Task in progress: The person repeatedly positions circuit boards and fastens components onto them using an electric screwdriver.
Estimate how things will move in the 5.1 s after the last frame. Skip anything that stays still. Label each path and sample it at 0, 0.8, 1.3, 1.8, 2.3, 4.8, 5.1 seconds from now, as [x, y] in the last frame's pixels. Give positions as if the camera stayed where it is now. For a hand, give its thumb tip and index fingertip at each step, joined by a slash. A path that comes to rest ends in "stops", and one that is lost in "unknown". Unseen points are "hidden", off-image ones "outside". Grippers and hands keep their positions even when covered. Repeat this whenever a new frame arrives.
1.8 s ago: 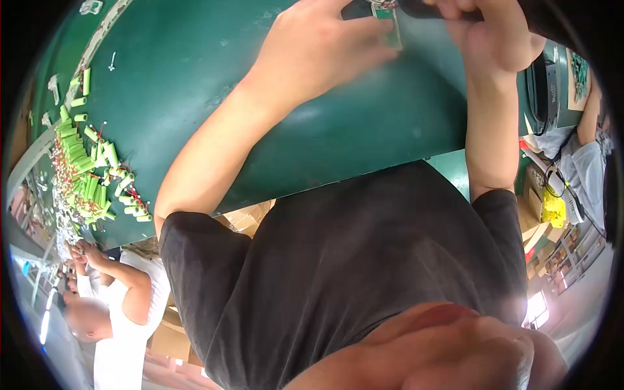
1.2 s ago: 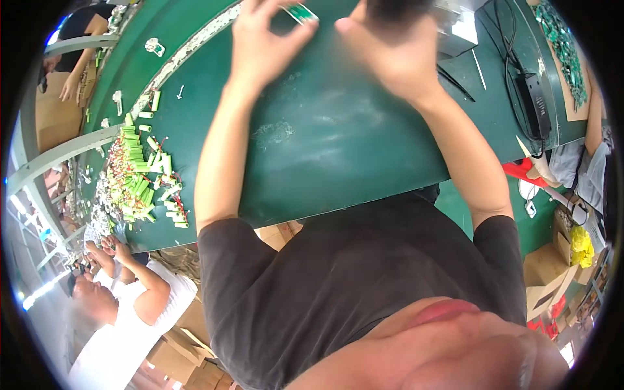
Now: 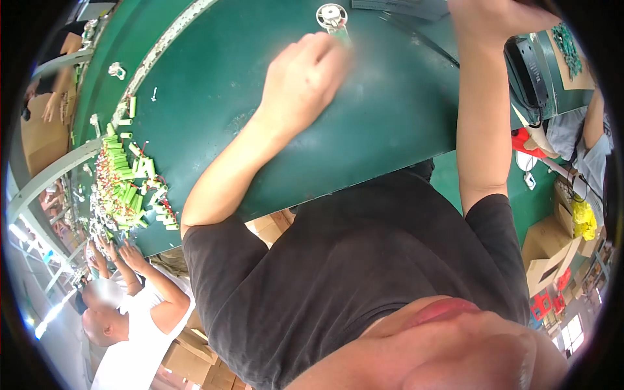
black electric screwdriver: hidden hidden hidden hidden hidden [357, 20] [344, 23]
green circuit board in clear housing: [334, 23] [333, 62] [321, 68] [318, 67] hidden hidden hidden
left hand: [343, 60]/[342, 53] [342, 81]/[341, 58] [340, 78]/[341, 54] [343, 77]/[339, 51] outside [344, 75]/[342, 58] [343, 74]/[341, 58]

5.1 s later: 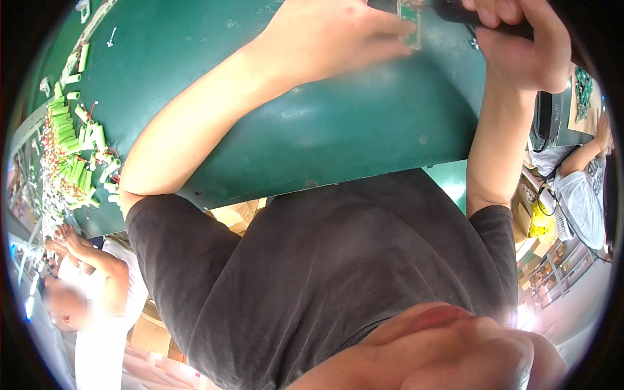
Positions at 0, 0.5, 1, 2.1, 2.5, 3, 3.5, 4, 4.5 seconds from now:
black electric screwdriver: [487, 15] [508, 26] outside hidden hidden hidden hidden [508, 19] outside
green circuit board in clear housing: [409, 19] [426, 22] hidden hidden hidden hidden hidden hidden hidden
green circuit board in clear housing: hidden hidden hidden outside [498, 35] [435, 26] [418, 30] [422, 22] hidden

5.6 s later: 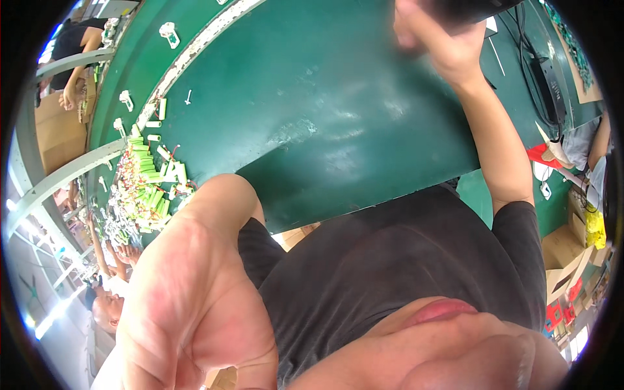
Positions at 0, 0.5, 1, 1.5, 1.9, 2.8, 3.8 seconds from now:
left hand: outside outside outside outside outside [259, 270]/[311, 307] [94, 26]/[95, 21]
right hand: [420, 9]/outside [410, 5]/outside [439, 17]/outside [443, 14]/outside [438, 10]/outside [424, 5]/outside [423, 8]/outside

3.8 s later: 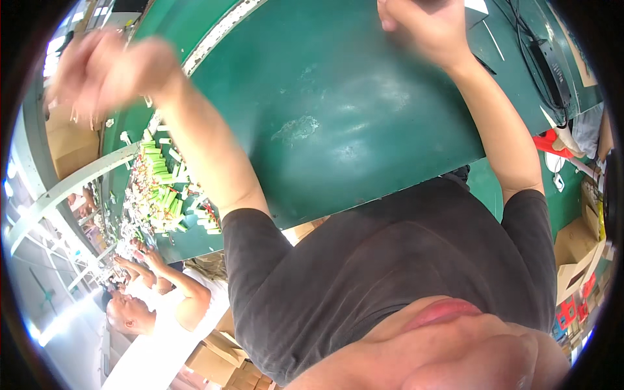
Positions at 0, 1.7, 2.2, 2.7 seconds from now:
left hand: [93, 54]/[94, 50] [394, 86]/[389, 61] [388, 91]/[390, 72] [389, 93]/[393, 77]

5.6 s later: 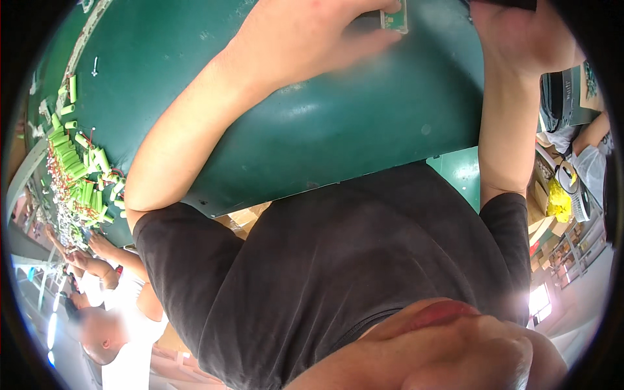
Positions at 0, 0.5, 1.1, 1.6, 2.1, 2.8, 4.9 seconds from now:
left hand: [380, 31]/[389, 7] [396, 41]/[394, 21] [372, 16]/outside unknown

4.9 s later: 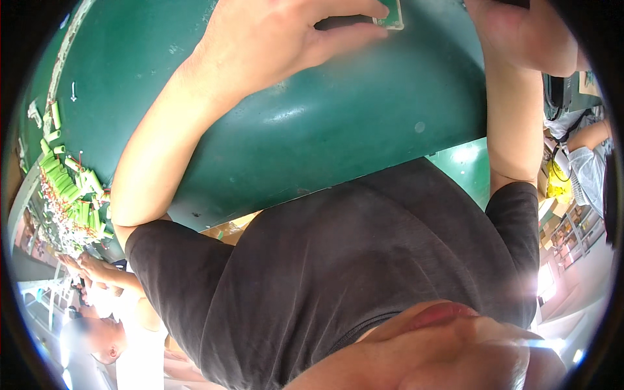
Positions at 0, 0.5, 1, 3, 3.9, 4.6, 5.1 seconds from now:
green circuit board in clear housing: [389, 13] [343, 14] [407, 73] hidden hidden hidden hidden
green circuit board in clear housing: hidden hidden hidden hidden outside [383, 1] [382, 4]

